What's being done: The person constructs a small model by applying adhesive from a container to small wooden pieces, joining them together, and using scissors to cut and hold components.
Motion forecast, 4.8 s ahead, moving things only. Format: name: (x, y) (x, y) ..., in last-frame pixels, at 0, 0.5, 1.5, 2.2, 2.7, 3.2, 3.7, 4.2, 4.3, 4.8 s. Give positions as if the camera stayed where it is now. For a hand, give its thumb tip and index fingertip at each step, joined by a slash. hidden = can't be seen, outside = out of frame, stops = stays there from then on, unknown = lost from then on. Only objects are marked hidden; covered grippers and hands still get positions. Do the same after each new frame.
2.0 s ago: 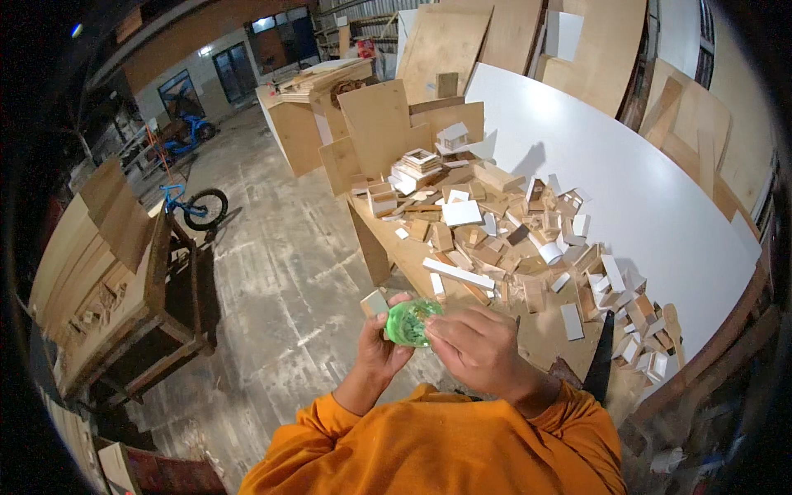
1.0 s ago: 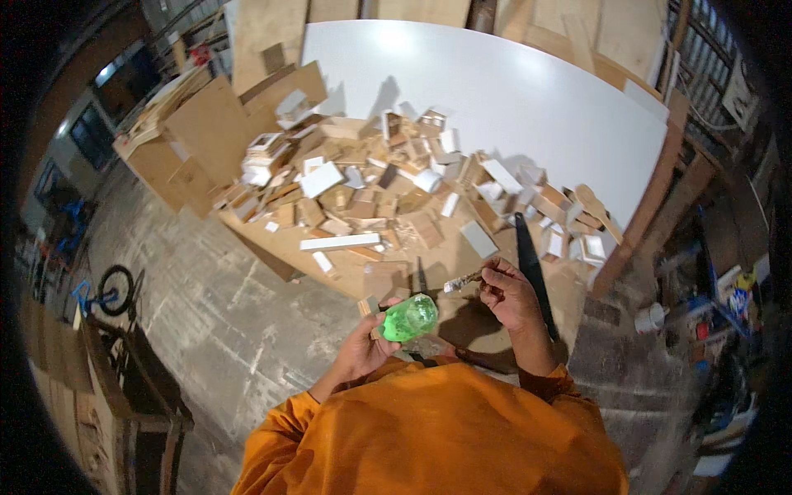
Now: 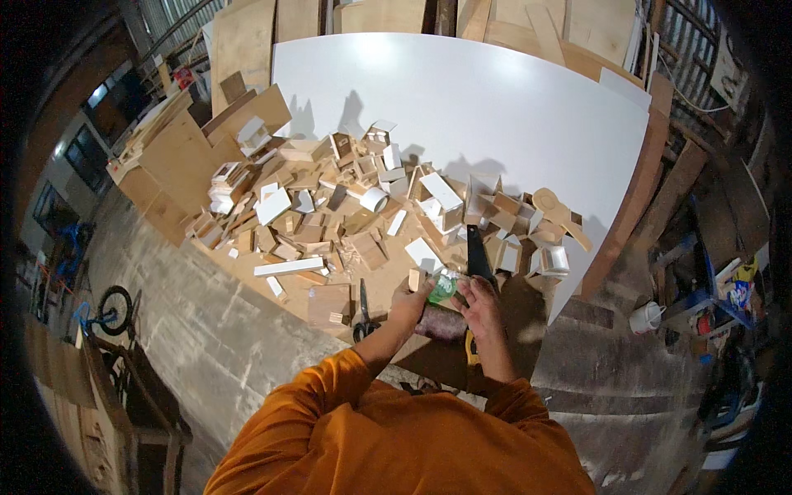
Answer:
green plastic glue cup: (444, 287) (424, 283) stops
thin glue applicator stick: (448, 290) (429, 291) (346, 300) (339, 310) (426, 275) hidden hidden hidden hidden hidden
small plywood block: (417, 280) (394, 301) (332, 302) (329, 311) (311, 315) (306, 321) (349, 297) (365, 274) stops
left hand: (431, 281)/(427, 274) (417, 307)/(409, 289) (347, 306)/(346, 295) (346, 315)/(342, 299) (311, 318)/(318, 302) (311, 330)/(316, 316) (325, 342)/(320, 324) (321, 341)/(312, 324) (324, 334)/(318, 319) (330, 322)/(329, 317)
right hand: (474, 283)/(475, 279) (449, 293)/(455, 284) (369, 317)/(357, 307) (363, 325)/(350, 318) (433, 281)/(433, 273) (412, 292)/(411, 271) (357, 301)/(356, 292) (369, 277)/(365, 267) stops

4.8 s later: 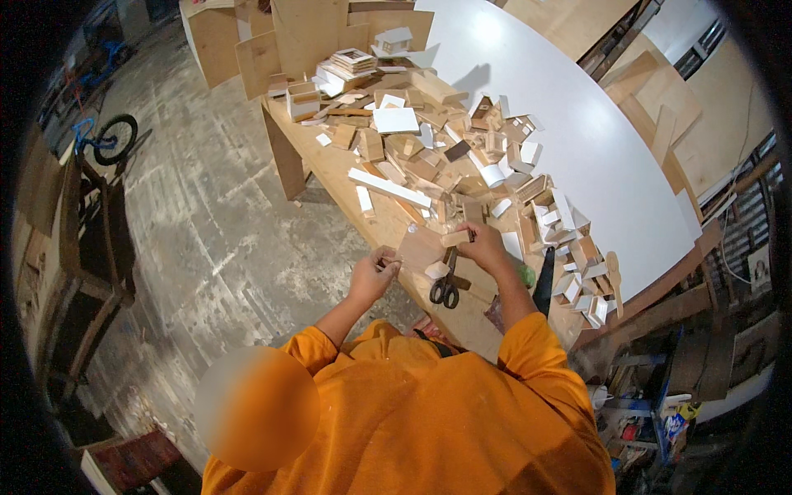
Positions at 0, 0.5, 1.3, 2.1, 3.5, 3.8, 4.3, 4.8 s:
left hand: (396, 263)/(393, 256) (398, 258)/(390, 258) (396, 259)/(390, 259) (398, 259)/(390, 260) (395, 259)/(387, 259) (393, 258)/(385, 258) (384, 259)/(381, 259) (404, 290)/(403, 289)
right hand: (459, 246)/(460, 232) (448, 229)/(471, 239) (459, 238)/(456, 222) (449, 242)/(448, 228) (443, 248)/(450, 241) (441, 250)/(447, 235) (487, 252)/(493, 228) (504, 293)/(529, 266)

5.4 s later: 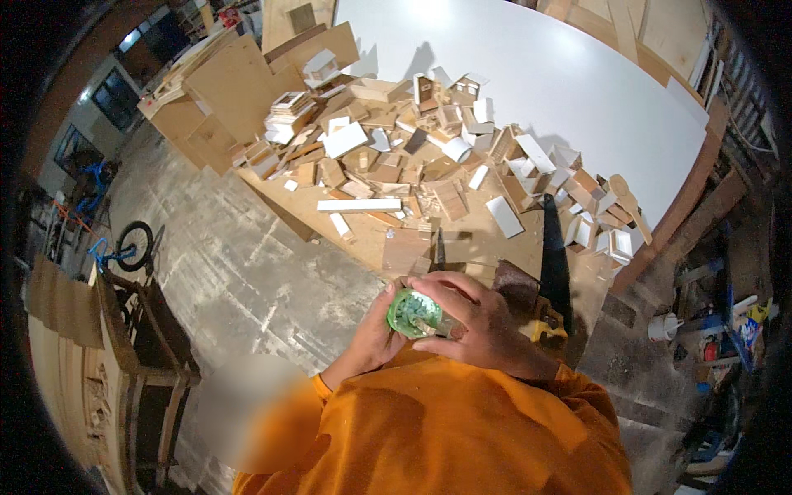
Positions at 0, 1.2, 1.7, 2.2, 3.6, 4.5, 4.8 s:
green plastic glue cup: (415, 313) (384, 297) (381, 303) (392, 309) (492, 252) (496, 235) (496, 235)
thin glue applicator stick: (427, 328) (391, 294) (387, 308) hidden (583, 269) (553, 270) (526, 279)
left hand: (384, 281)/(416, 281) (357, 278)/(383, 278) (361, 278)/(391, 287) (367, 280)/(397, 288) (500, 274)/(496, 248) (476, 287)/(477, 269) (465, 284)/(472, 270)
right hand: (425, 342)/(420, 287) (405, 308)/(402, 291) (401, 312)/(399, 300) (401, 310)/(399, 297) (604, 269)/(596, 270) (578, 269)/(569, 266) (556, 276)/(548, 271)

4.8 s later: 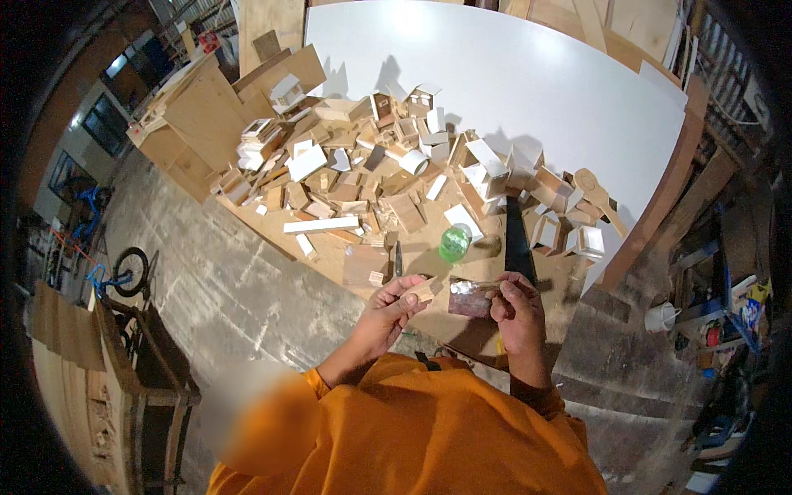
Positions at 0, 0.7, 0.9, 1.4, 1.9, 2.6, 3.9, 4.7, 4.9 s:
thin glue applicator stick: (476, 287) (436, 287) (434, 287) (428, 284) (421, 281) (418, 283) hidden hidden hidden
small plywood block: (417, 293) (402, 292) (401, 289) (400, 286) (401, 285) (385, 287) (357, 293) (350, 314) (354, 270)
left hand: (413, 296)/(422, 281) (391, 300)/(401, 282) (393, 299)/(400, 281) (396, 295)/(397, 277) (392, 295)/(397, 280) (376, 294)/(385, 279) (356, 299)/(340, 275) (359, 327)/(314, 286) (348, 306)/(324, 280)
right hand: (507, 283)/(501, 278) (459, 302)/(462, 291) (453, 305)/(458, 295) (450, 303)/(447, 294) (438, 301)/(437, 297) (440, 298)/(443, 292) (442, 252)/(441, 229) (354, 319)/(344, 308) (356, 276)/(347, 264)

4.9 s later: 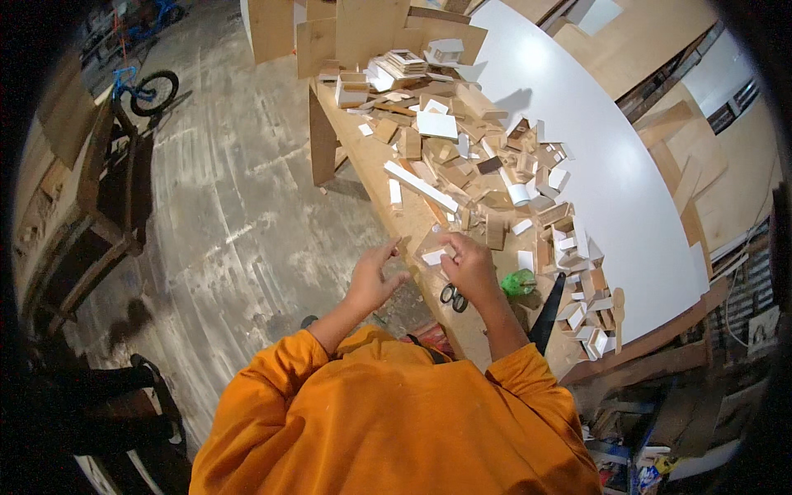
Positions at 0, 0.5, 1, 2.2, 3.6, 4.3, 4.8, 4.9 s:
small plywood block: (444, 251) (427, 249) (422, 252) (416, 253) (417, 253) (419, 250) (428, 250) (428, 250)
left hand: (403, 275)/(399, 238) (409, 262)/(412, 261) (410, 263)/(413, 255) (420, 264)/(422, 244) (417, 263)/(421, 245) (414, 264)/(420, 243) stops
right hand: (442, 256)/(441, 241) (437, 253)/(433, 240) (434, 256)/(429, 241) (425, 257)/(423, 249) (424, 258)/(432, 243) (423, 262)/(429, 233) (482, 274)/(499, 238) (488, 280)/(504, 246)

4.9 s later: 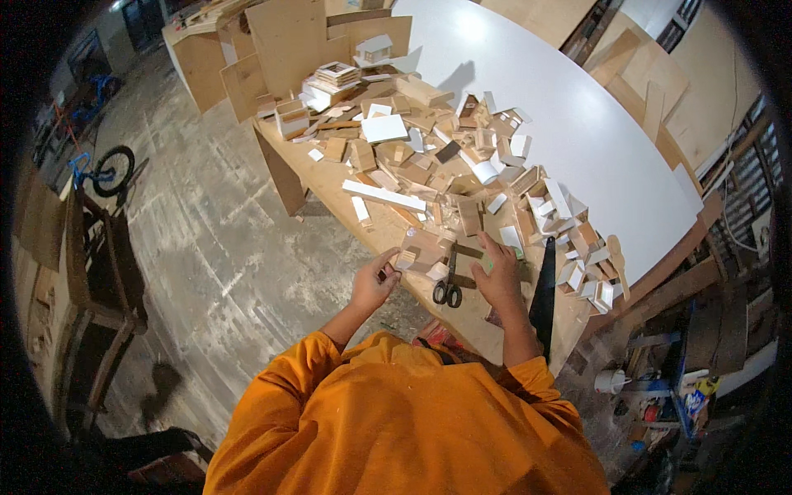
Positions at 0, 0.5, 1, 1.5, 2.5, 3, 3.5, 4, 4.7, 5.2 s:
green plastic glue cup: (519, 255) (519, 255) (519, 255) (519, 255) (519, 255) (504, 259) (496, 272) (518, 274) (514, 289) (511, 301)
thin glue applicator stick: hidden (514, 261) (514, 261) (514, 261) (514, 261) (508, 258) (513, 269) (539, 275) (545, 286) (554, 304)
small plywood block: hidden hidden hidden (443, 199) (452, 305) (470, 282) hidden hidden hidden hidden
left hand: (397, 276)/(397, 251) (362, 293)/(362, 277) (374, 295)/(376, 285) (356, 301)/(361, 296) (462, 304)/(469, 304) (486, 293)/(477, 268) (497, 289)/(493, 255) (508, 277)/(508, 252) (502, 281)/(509, 272) (493, 288)/(508, 275)
right hand: (475, 268)/(481, 231) (516, 285)/(518, 276) (519, 259)/(526, 242) (452, 203)/(449, 198) (448, 320)/(452, 301) (513, 263)/(513, 248) (519, 274)/(522, 265) (545, 285)/(555, 274) (557, 307)/(561, 291) (564, 316)/(571, 309)

